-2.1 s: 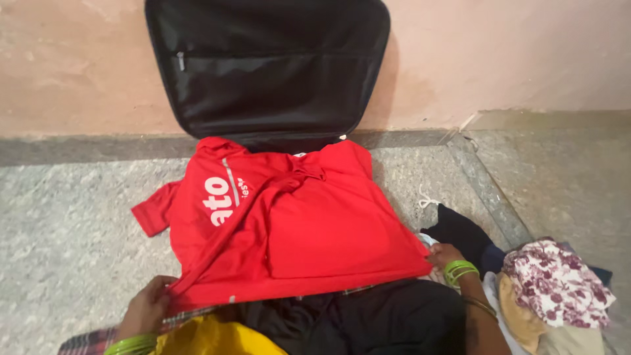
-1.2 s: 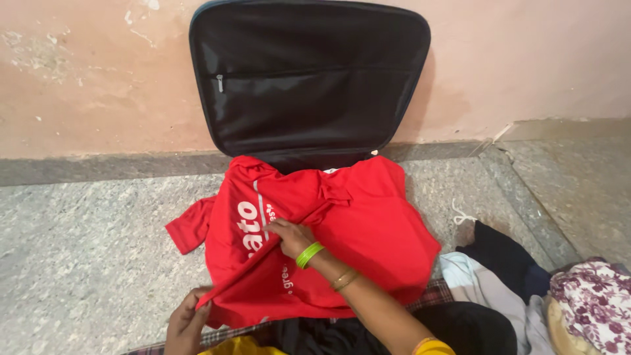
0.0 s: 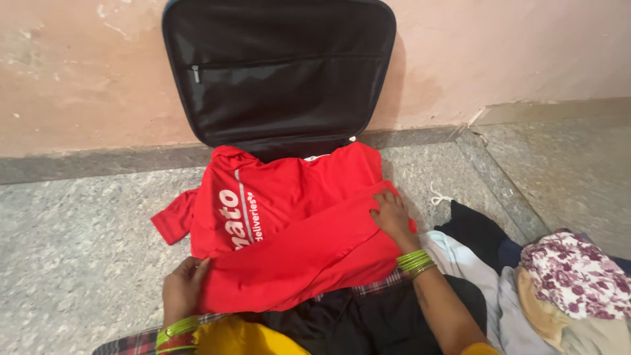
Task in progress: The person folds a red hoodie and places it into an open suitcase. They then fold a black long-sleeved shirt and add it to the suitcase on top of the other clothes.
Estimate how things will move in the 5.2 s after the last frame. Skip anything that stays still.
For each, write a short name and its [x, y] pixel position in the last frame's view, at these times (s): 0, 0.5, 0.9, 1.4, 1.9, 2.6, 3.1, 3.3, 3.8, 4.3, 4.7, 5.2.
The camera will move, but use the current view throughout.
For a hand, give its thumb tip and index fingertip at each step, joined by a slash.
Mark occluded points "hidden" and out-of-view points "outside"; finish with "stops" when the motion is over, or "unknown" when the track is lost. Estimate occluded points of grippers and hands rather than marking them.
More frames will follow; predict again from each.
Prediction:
red hoodie with white lettering: [291, 229] [294, 229] [297, 226] [292, 224] [288, 213] [279, 221] [293, 222] [295, 225] [291, 229] [299, 231] [301, 233] [295, 229]
left hand: [208, 262]/[203, 265] [226, 257]/[212, 239] [251, 269]/[238, 239] [248, 243]/[236, 225] [250, 241]/[239, 224] [227, 219]/[218, 212] [239, 241]/[224, 226] [240, 241]/[226, 221] [233, 235]/[220, 216] [220, 218]/[224, 198] [238, 228]/[236, 208] [198, 209]/[195, 206]
right hand: [372, 213]/[375, 196] [396, 199]/[404, 193] [395, 201]/[408, 190] [302, 223]/[305, 200] [213, 154]/[212, 145] [266, 175]/[268, 171] [185, 215]/[183, 191] [192, 192]/[190, 187] [340, 165]/[323, 152] [368, 221]/[354, 209] [371, 234]/[369, 223] [381, 211]/[378, 205]

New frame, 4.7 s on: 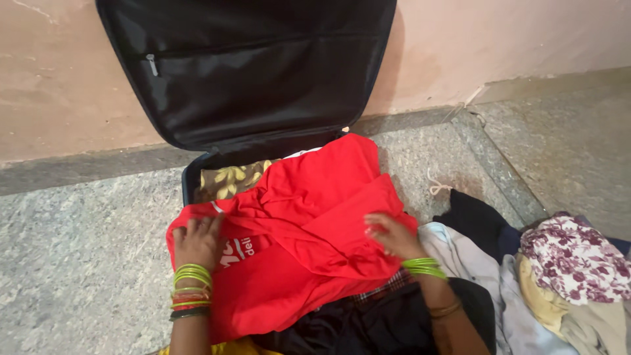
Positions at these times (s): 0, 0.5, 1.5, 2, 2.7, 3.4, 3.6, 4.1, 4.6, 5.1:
left hand: [222, 239]/[218, 218] [173, 223]/[168, 221] [174, 228]/[169, 227] [153, 222]/[168, 223] [157, 225]/[166, 219] [158, 225]/[160, 213] [153, 227]/[155, 220] [161, 254]/[155, 242] [220, 227]/[211, 215] [214, 215]/[198, 199]
right hand: [371, 235]/[367, 222] [382, 212]/[379, 206] [368, 235]/[371, 207] [382, 201]/[381, 197] [355, 240]/[353, 234] [383, 182]/[378, 175] [428, 161]/[429, 154] [407, 225]/[397, 217] [372, 232]/[372, 205] [385, 197]/[395, 179]

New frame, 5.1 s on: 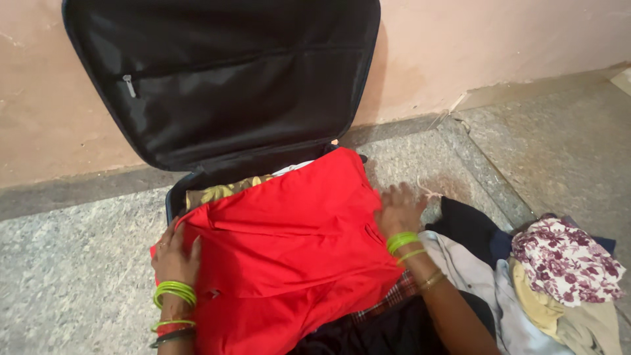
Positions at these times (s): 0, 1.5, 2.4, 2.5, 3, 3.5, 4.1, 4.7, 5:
red hoodie with white lettering: [281, 254] [286, 247] [286, 278] [286, 276] [288, 256] [284, 237] [284, 246] [285, 242] [279, 238]
left hand: [199, 238]/[181, 221] [174, 245]/[180, 237] [187, 261]/[161, 243] [182, 260]/[162, 252] [168, 223]/[153, 223] [196, 253]/[174, 232] [189, 301]/[157, 289] [177, 293]/[166, 290] [163, 295]/[157, 294]
right hand: [377, 210]/[386, 191] [364, 163]/[363, 160] [366, 209]/[374, 195] [367, 206]/[377, 195] [395, 166]/[404, 165] [385, 192]/[394, 175] [403, 283]/[391, 237] [415, 255]/[411, 249] [410, 259]/[409, 255]

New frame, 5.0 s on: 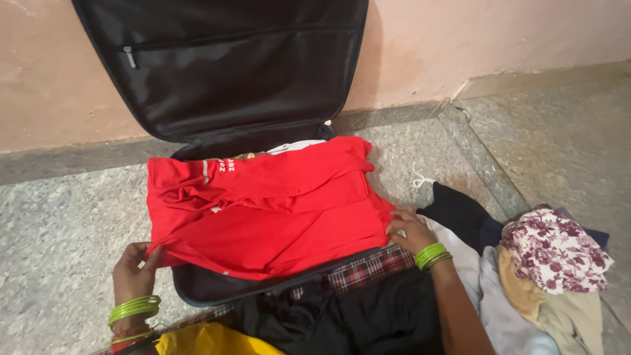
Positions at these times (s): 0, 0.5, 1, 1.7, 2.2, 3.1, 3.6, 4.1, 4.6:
red hoodie with white lettering: [268, 207] [271, 209] [270, 206] [266, 201] [267, 201] [260, 203] [263, 206] [259, 203] [235, 209]
left hand: [160, 250]/[154, 250] [194, 242]/[188, 233] [257, 287]/[261, 258] [244, 259]/[246, 249] [225, 236]/[221, 233] [217, 250]/[219, 244] [217, 251]/[222, 242] [219, 248]/[224, 241] [221, 247]/[225, 243]
right hand: [393, 236]/[392, 232] [387, 257]/[385, 235] [403, 226]/[401, 219] [413, 194]/[410, 190] [401, 189]/[399, 184] [376, 152]/[365, 164] [367, 159]/[362, 159] [351, 152]/[357, 142] [300, 196]/[302, 188]

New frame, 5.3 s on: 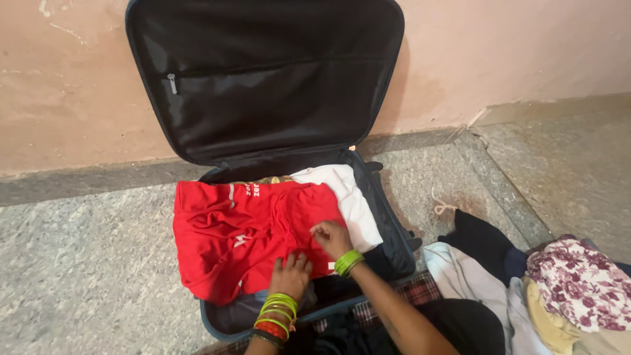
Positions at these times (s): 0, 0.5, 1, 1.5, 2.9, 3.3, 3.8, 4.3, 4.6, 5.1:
red hoodie with white lettering: [258, 235] [260, 239] [261, 240] [261, 239] [262, 237] [277, 232] [311, 235] [275, 236] [270, 245] [268, 236]
left hand: [304, 272]/[307, 261] [305, 272]/[303, 267] [302, 275]/[299, 272] [301, 276]/[300, 270] [304, 273]/[305, 266] [307, 274]/[315, 252] [313, 278]/[314, 258] [234, 237]/[246, 234] [230, 241]/[230, 240] [231, 242]/[213, 218]
right hand: [316, 234]/[314, 230] [292, 196]/[292, 191] [300, 186]/[295, 180] [270, 216]/[263, 206] [326, 232]/[323, 211] [362, 213]/[362, 191] [390, 217]/[392, 192] [304, 213]/[302, 172] [287, 220]/[287, 200] [313, 232]/[317, 224]

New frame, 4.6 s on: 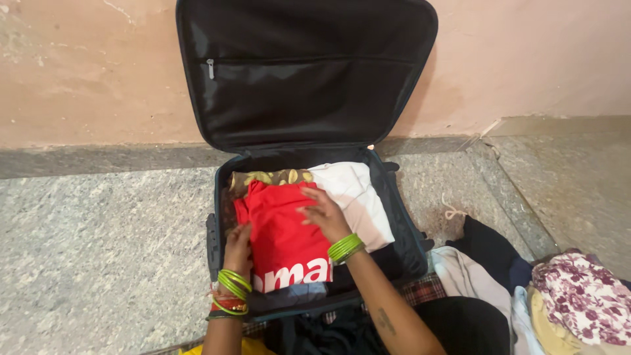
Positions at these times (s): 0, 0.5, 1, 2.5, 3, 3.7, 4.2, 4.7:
red hoodie with white lettering: [286, 235] [283, 226] [279, 229] [285, 232] [330, 189] [294, 221] stops
left hand: [246, 228]/[244, 227] [249, 229]/[233, 204] [314, 265]/[301, 219] [303, 280]/[327, 245] [302, 254]/[289, 217] [265, 240]/[251, 226] [272, 269]/[262, 231] [267, 267]/[260, 230]
right hand: [306, 210]/[306, 191] [325, 225]/[329, 217] [318, 232]/[317, 225] [327, 217]/[312, 219] [344, 170]/[337, 161] [298, 274]/[291, 242] [324, 278]/[327, 238] [346, 245]/[342, 239]

